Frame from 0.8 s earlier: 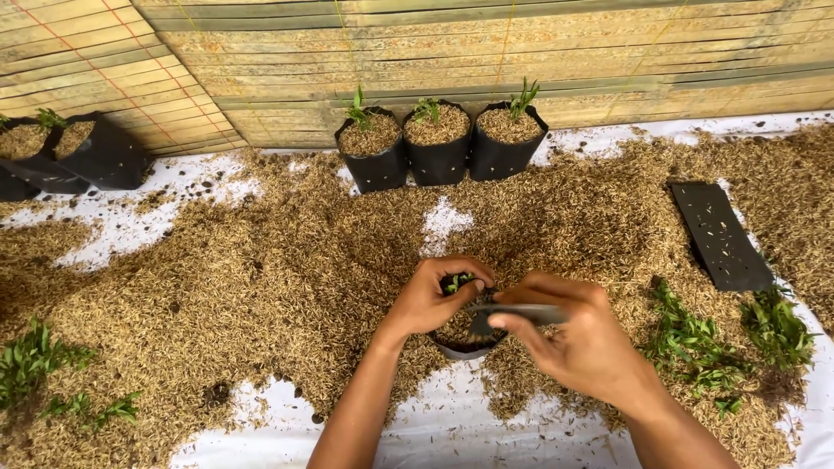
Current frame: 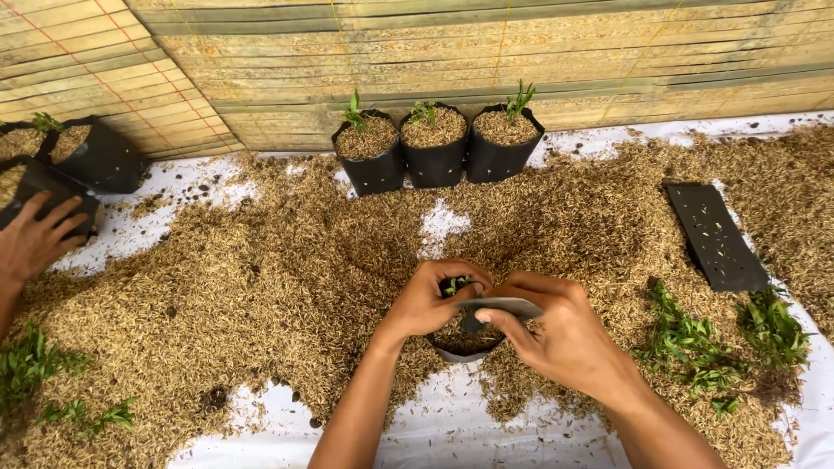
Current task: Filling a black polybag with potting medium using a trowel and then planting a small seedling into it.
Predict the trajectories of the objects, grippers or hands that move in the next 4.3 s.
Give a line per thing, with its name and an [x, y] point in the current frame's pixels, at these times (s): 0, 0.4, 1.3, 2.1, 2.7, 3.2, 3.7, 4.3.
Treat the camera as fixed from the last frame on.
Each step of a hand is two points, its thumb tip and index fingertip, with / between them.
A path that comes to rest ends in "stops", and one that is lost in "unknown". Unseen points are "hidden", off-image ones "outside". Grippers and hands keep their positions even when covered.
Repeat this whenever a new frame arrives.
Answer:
black garden trowel: [493, 311] [507, 283] [461, 248] [478, 251] [519, 214] [501, 275] [505, 270] [510, 264]
black polybag with seedling: [465, 328] [465, 328] [465, 328] [465, 328] [465, 328] [465, 328] [487, 292] [588, 176]
left hand: [482, 295]/[488, 288] [481, 297]/[487, 270] [400, 330]/[432, 282] [402, 297]/[457, 260] [478, 388]/[441, 272] [487, 355]/[434, 278] [498, 343]/[442, 244] [520, 312]/[476, 217]
right hand: [485, 311]/[483, 311] [504, 288]/[496, 286] [452, 264]/[438, 253] [472, 260]/[467, 257] [531, 220]/[542, 202] [507, 270]/[501, 254] [498, 359]/[480, 233] [547, 242]/[583, 146]

